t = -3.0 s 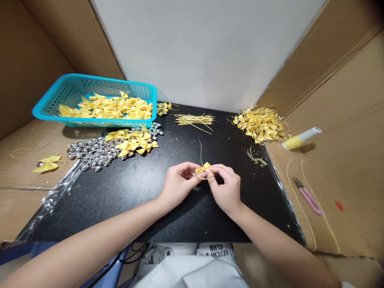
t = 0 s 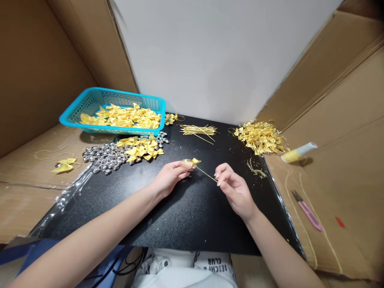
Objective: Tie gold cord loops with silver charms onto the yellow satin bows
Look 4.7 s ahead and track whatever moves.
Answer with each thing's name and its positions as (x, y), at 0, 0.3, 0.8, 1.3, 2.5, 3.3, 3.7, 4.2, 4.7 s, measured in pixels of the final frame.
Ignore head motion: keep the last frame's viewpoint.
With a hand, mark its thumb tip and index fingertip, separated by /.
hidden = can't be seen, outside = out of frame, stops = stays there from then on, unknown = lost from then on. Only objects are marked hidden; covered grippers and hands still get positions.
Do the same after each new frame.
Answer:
yellow satin bow with gold cord and silver charm: (194, 162) (193, 161) (193, 160) (203, 183) (201, 176) stops
left hand: (194, 166)/(192, 166) (193, 165)/(189, 164) (193, 164)/(190, 164) (203, 186)/(201, 186) (201, 178)/(192, 179) (202, 179)/(193, 180) stops
right hand: (221, 183)/(219, 189) (233, 178)/(231, 184) (218, 169)/(220, 175) (220, 164)/(221, 168) (211, 182)/(207, 185) stops

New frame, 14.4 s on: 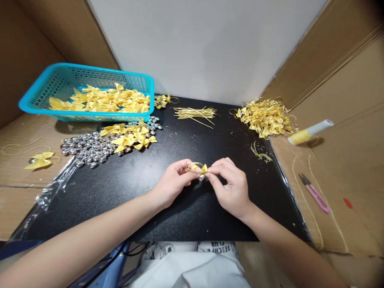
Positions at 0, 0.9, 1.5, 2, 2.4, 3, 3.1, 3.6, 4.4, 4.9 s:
right hand: (209, 172)/(205, 179) (206, 172)/(207, 177) (211, 169)/(205, 172) (212, 168)/(206, 172) (213, 169)/(206, 173) (215, 170)/(206, 173) (214, 170)/(206, 174) (213, 171)/(205, 175) (205, 172)/(213, 173) (201, 175)/(205, 172)

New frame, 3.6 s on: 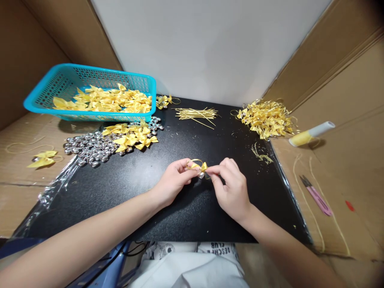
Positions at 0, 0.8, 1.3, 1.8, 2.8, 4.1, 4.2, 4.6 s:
right hand: (214, 171)/(206, 176) (206, 172)/(214, 173) (202, 175)/(205, 173) (201, 176)/(207, 171) (201, 176)/(212, 175) (201, 176)/(208, 175) (201, 176)/(208, 174) (200, 176)/(207, 172)

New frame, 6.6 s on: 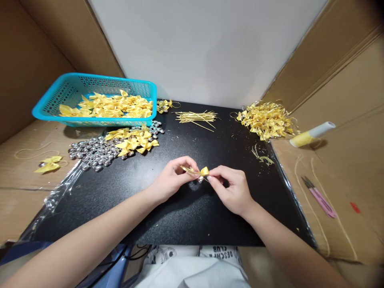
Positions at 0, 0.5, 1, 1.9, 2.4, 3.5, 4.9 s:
right hand: (210, 176)/(207, 183) (211, 178)/(207, 186) (213, 176)/(209, 184) (210, 176)/(206, 184) (207, 176)/(203, 183) (212, 171)/(210, 173) (244, 157)/(246, 156)

